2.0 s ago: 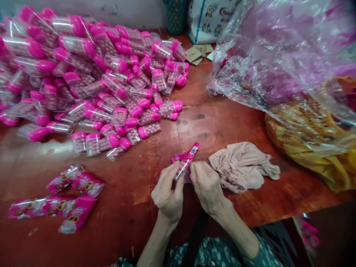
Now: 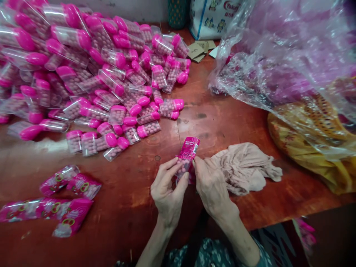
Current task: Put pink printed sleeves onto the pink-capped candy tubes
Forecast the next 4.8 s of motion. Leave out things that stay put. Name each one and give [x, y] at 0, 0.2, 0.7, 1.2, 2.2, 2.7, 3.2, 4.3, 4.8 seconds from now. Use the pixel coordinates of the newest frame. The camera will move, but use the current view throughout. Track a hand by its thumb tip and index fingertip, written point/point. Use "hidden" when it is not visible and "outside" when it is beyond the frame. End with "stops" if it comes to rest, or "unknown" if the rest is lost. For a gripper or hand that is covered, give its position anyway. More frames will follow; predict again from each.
pink-capped candy tube: [184, 171] [184, 171] [181, 169] [198, 169] [205, 186] [202, 180] [197, 176] [194, 177] [195, 175]
pink printed sleeve: [190, 149] [189, 149] [189, 147] [186, 156] [189, 171] [189, 168] [183, 165] [181, 167] [178, 160]
left hand: [186, 176]/[184, 164] [187, 176]/[184, 164] [189, 174]/[182, 163] [185, 162]/[178, 148] [183, 164]/[170, 148] [189, 166]/[177, 164] [180, 159]/[171, 164] [180, 158]/[170, 159] [174, 156]/[166, 150]
right hand: [196, 167]/[191, 169] [196, 165]/[192, 172] [191, 164]/[186, 162] [200, 176]/[193, 166] [203, 191]/[199, 176] [200, 184]/[197, 176] [197, 182]/[193, 172] [189, 180]/[189, 177] [191, 178]/[189, 170]

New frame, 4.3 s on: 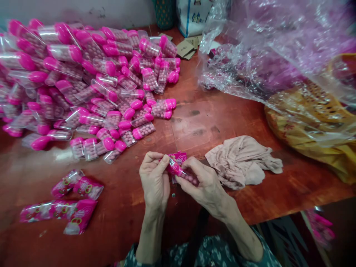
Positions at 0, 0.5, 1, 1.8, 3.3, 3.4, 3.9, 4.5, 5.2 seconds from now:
pink-capped candy tube: [185, 174] [185, 172] [178, 181] [177, 181] [179, 173] [180, 172] [177, 175] [174, 173] [174, 172]
pink printed sleeve: [171, 165] [168, 159] [161, 172] [161, 170] [169, 156] [170, 155] [166, 154] stops
left hand: [170, 157]/[161, 158] [164, 154]/[156, 150] [160, 155]/[170, 174] [159, 155]/[168, 173] [170, 171]/[174, 176] [172, 171]/[177, 174] [167, 169]/[169, 172] stops
right hand: [180, 177]/[179, 174] [180, 175]/[179, 168] [173, 187]/[171, 181] [174, 191]/[172, 182] [180, 180]/[181, 167] [180, 180]/[182, 166] [177, 190]/[175, 164] [174, 189]/[172, 165] [173, 184]/[172, 160]

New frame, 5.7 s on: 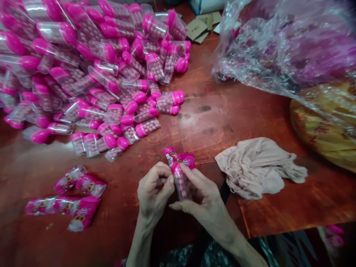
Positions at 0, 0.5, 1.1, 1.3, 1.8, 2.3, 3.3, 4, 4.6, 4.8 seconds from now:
pink-capped candy tube: [181, 182] [183, 179] [187, 188] [187, 186] [186, 183] [187, 182] [187, 186] [181, 183] [179, 181] [177, 178]
pink printed sleeve: [171, 157] [169, 157] [171, 166] [173, 163] [176, 160] [176, 159] [174, 165] [179, 155] stops
left hand: [172, 176]/[173, 181] [172, 175]/[173, 180] [178, 185]/[178, 191] [174, 183]/[177, 182] [175, 177]/[179, 183] [177, 181]/[182, 187] [182, 182]/[190, 181] [180, 183]/[184, 174] stops
right hand: [171, 205]/[177, 165] [179, 193]/[177, 164] [184, 194]/[179, 178] [184, 192]/[181, 170] [185, 195]/[191, 173] [184, 190]/[189, 164] [182, 191]/[181, 205] [197, 189]/[190, 174] [189, 185]/[185, 173] [186, 182]/[182, 171]

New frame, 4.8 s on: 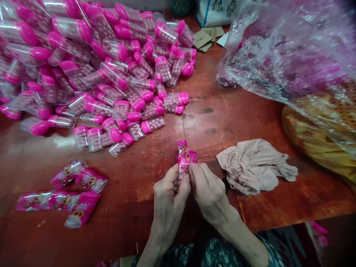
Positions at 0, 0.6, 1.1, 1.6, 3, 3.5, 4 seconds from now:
pink-capped candy tube: [182, 173] [183, 173] [183, 173] [184, 175] [190, 173] [188, 172] [187, 166]
pink printed sleeve: [184, 151] [186, 152] [187, 153] [188, 154] [196, 155] [195, 155] [196, 146]
left hand: [187, 177]/[189, 169] [186, 177]/[188, 168] [186, 177]/[189, 167] [186, 180]/[187, 163] [188, 180]/[191, 162] [187, 180]/[188, 161] [185, 178]/[188, 158]
right hand: [192, 176]/[188, 165] [192, 172]/[187, 173] [191, 173]/[188, 174] [195, 178]/[188, 178] [204, 181]/[198, 180] [197, 178]/[195, 185] [196, 181]/[191, 184]

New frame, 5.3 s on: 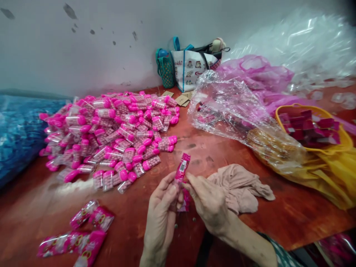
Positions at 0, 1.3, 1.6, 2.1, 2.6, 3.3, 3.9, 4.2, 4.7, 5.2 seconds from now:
pink-capped candy tube: [179, 187] [186, 198] [188, 193] [190, 196] [185, 200] [180, 198] [181, 201] [184, 200] [182, 198] [182, 202]
pink printed sleeve: [182, 167] [194, 174] [190, 171] [185, 173] [180, 177] [174, 183] [175, 183] [174, 181] [168, 183] [169, 185]
left hand: [178, 185]/[177, 173] [181, 189]/[186, 201] [185, 193]/[189, 191] [181, 195]/[189, 187] [177, 193]/[180, 200] [172, 175]/[179, 176] [173, 177]/[178, 180] [176, 180]/[178, 178] [173, 177]/[171, 185] [175, 178]/[173, 189]
right hand: [190, 188]/[183, 176] [183, 191]/[184, 178] [186, 190]/[180, 183] [191, 190]/[187, 201] [183, 196]/[184, 209] [175, 201]/[173, 209] [174, 202]/[171, 200] [177, 201]/[175, 203] [175, 200]/[176, 209] [176, 208]/[177, 214]

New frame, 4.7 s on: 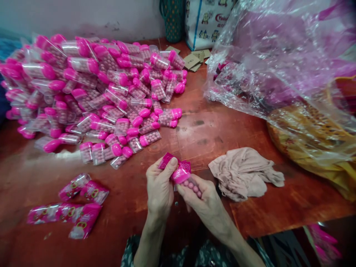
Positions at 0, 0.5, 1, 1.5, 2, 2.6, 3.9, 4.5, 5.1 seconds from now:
pink-capped candy tube: [188, 182] [187, 186] [182, 189] [184, 179] [180, 180] [178, 177] [195, 185] [199, 183] [186, 178]
pink printed sleeve: [171, 165] [172, 167] [168, 173] [181, 160] [182, 159] [186, 157] [201, 170] [204, 166] [201, 164]
left hand: [178, 159]/[174, 167] [181, 160]/[176, 172] [178, 163]/[171, 179] [187, 175]/[192, 168] [184, 176]/[187, 176] [185, 178]/[187, 181] [198, 190]/[200, 182] [202, 190]/[200, 176] [192, 180]/[192, 171]
right hand: [179, 185]/[180, 193] [181, 194]/[181, 198] [174, 195]/[175, 202] [190, 179]/[176, 180] [192, 179]/[187, 167] [190, 179]/[185, 167] [207, 157]/[204, 167] [208, 155]/[206, 167] [192, 164]/[196, 164]

